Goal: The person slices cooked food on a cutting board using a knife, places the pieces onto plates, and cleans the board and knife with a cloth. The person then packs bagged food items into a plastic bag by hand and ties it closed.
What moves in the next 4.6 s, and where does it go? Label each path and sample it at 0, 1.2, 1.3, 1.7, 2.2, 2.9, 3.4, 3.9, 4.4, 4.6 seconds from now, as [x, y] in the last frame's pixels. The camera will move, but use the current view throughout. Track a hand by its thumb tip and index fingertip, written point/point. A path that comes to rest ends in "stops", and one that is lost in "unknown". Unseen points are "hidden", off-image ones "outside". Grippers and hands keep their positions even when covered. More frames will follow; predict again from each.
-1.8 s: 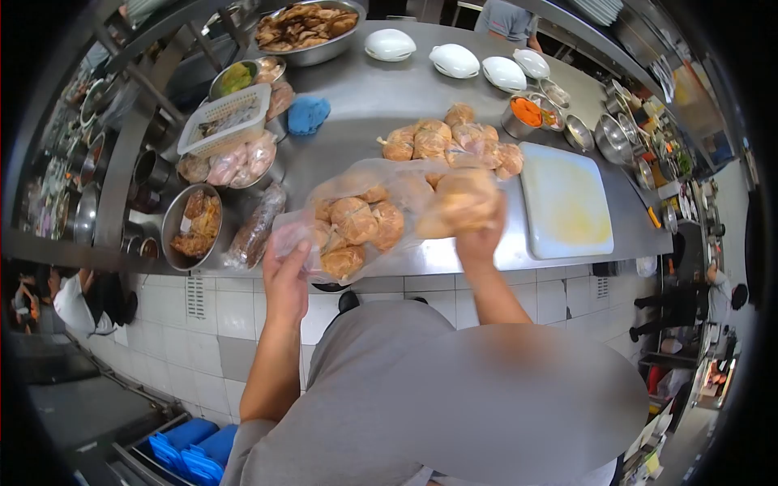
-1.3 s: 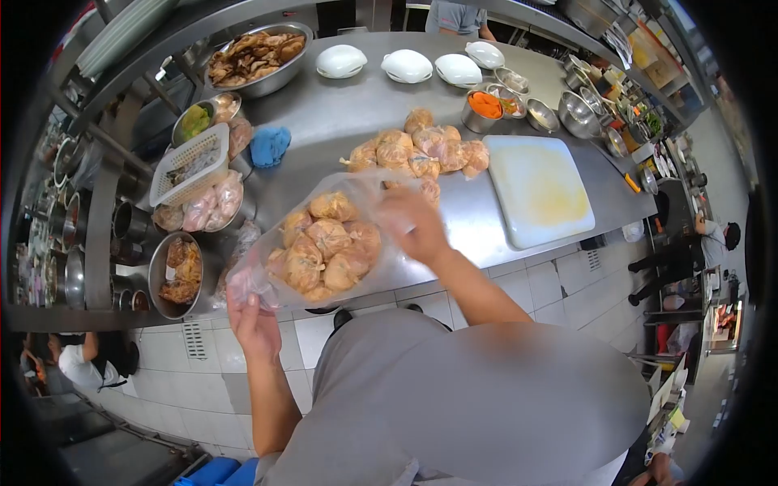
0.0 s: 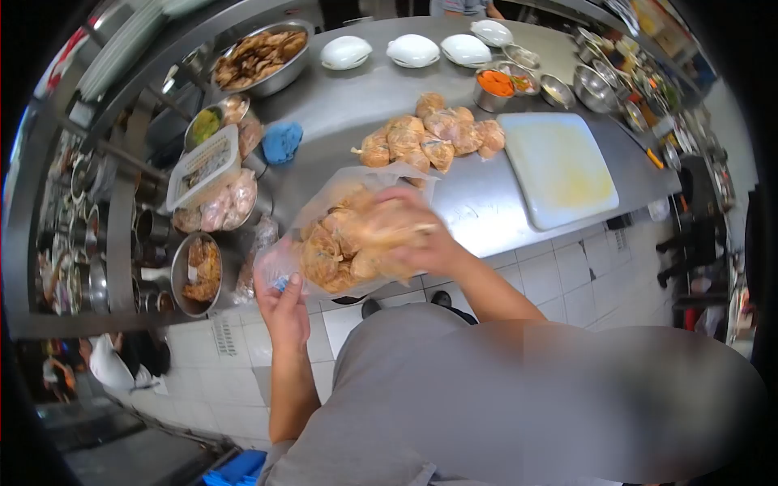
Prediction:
large translucent plastic bag: [346, 237] [491, 202] [484, 201] [472, 194] [465, 191] [488, 195] [474, 198] [496, 219] [515, 229] [504, 224]
small bagged meat portion: [374, 149] [374, 149] [374, 149] [374, 149] [407, 127] [433, 145] hidden hidden hidden hidden
small bagged meat portion: hidden hidden hidden hidden hidden hidden [438, 104] [442, 121] [377, 141] [365, 159]
left hand: [297, 273]/[277, 246] [354, 133]/[372, 126] [365, 154]/[371, 149] [383, 123]/[365, 115] [410, 141]/[400, 115] [406, 120]/[477, 108] [464, 189]/[477, 177] [460, 128]/[449, 108] [385, 149]/[376, 127] [372, 167]/[361, 149]
right hand: [392, 256]/[378, 217] [555, 105]/[531, 106] [552, 159]/[532, 157] [562, 222]/[554, 211] [543, 225]/[539, 218] [554, 190]/[542, 189] [548, 219]/[539, 210] [549, 242]/[551, 228] [562, 253]/[568, 231] [557, 244]/[562, 225]

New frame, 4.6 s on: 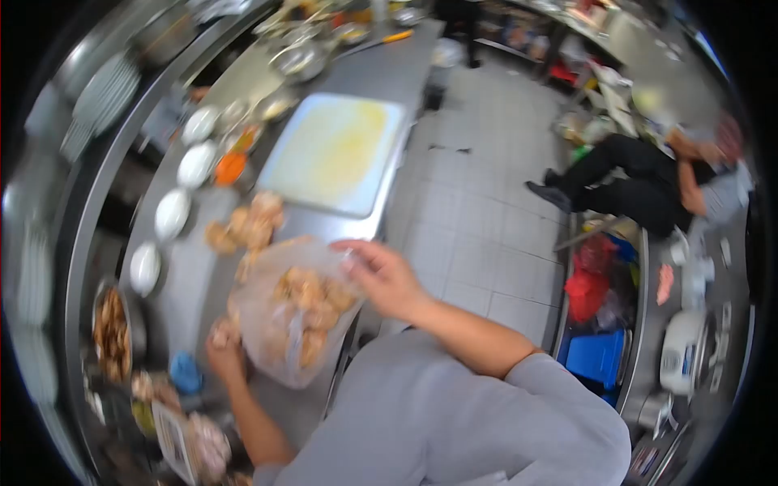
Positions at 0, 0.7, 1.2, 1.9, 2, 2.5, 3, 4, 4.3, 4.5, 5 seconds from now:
large translucent plastic bag: [295, 309] [256, 345] [259, 316] [311, 316] [313, 317] [286, 313] [276, 308] [301, 316] [301, 335] [288, 325] [247, 317]
small bagged meat portion: [225, 332] [272, 310] hidden hidden hidden hidden hidden hidden hidden hidden hidden
handful of bagged meat portions: [250, 225] [250, 225] [250, 225] [245, 232] [245, 232] [212, 245] hidden hidden hidden hidden hidden
left hand: [232, 334]/[215, 330] [264, 312]/[269, 294] [274, 291]/[274, 275] [259, 229]/[243, 218] [252, 229]/[239, 223] [198, 245]/[204, 234] [326, 291]/[317, 266] [305, 306]/[297, 286] [230, 293]/[220, 279] [247, 297]/[238, 285] [233, 278]/[225, 276]
right hand: [345, 262]/[335, 243] [281, 302]/[264, 230] [336, 338]/[311, 302] [346, 365]/[320, 339] [346, 355]/[320, 325] [366, 313]/[331, 287] [315, 363]/[287, 337] [319, 323]/[316, 290] [254, 305]/[261, 323] [245, 288]/[259, 295] [268, 303]/[278, 303]

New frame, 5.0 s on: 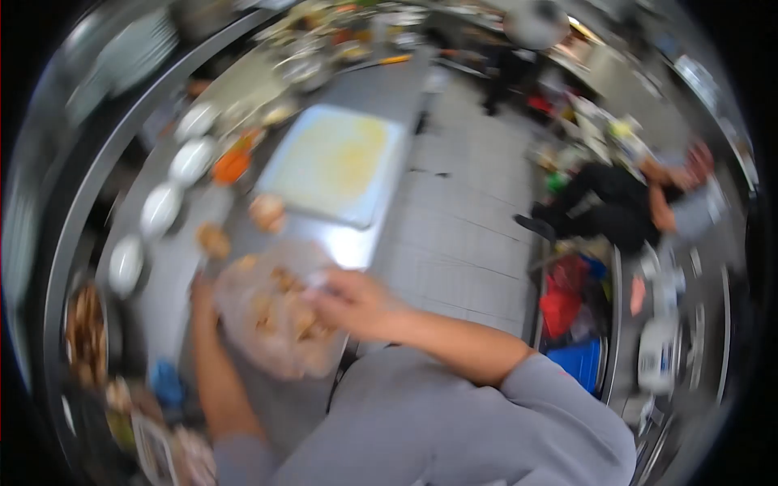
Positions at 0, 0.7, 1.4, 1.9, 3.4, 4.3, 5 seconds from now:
large translucent plastic bag: [280, 309] [286, 314] [266, 308] [285, 292] [311, 325] [299, 312] [307, 322]
handful of bagged meat portions: hidden [205, 317] [285, 300] hidden hidden hidden hidden
small bagged meat portion: [213, 241] [213, 241] [213, 241] [240, 214] hidden hidden hidden
left hand: [226, 281]/[216, 280] [202, 313]/[206, 307] [273, 301]/[268, 285] [274, 209]/[261, 201] [274, 389]/[234, 367] [218, 268]/[219, 269] [227, 314]/[217, 311]
right hand: [307, 293]/[313, 295] [350, 282]/[341, 285] [356, 272]/[321, 257] [341, 326]/[322, 286] [408, 220]/[361, 234] [282, 312]/[264, 331] [321, 316]/[306, 306]

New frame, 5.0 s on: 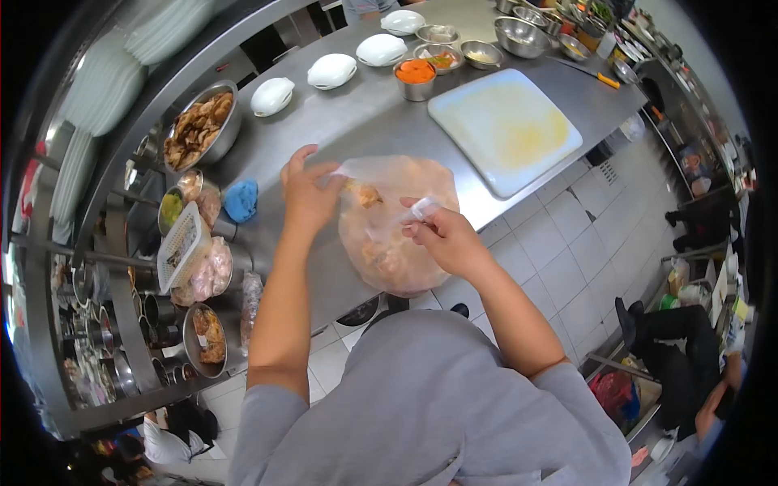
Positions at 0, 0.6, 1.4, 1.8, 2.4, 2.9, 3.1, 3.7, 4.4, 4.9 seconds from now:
large translucent plastic bag: [395, 225] [395, 225] [392, 217] [382, 203] [369, 227] [367, 251] [374, 249] [369, 210] [376, 218] [396, 213]
left hand: [334, 172]/[327, 164] [350, 191]/[338, 153] [510, 292]/[493, 271] [425, 217]/[421, 197] [336, 221]/[332, 217] [370, 184]/[379, 192] [372, 199]/[375, 205] [388, 211]/[382, 224] [378, 215]/[389, 227] [408, 237]/[404, 240]
right hand: [411, 227]/[405, 211] [400, 203]/[399, 184] [413, 230]/[416, 212] [403, 243]/[403, 229] [418, 199]/[417, 207] [364, 166]/[358, 162] [368, 180]/[362, 177] [386, 226]/[383, 217] [391, 231]/[386, 229] [432, 252]/[426, 251]

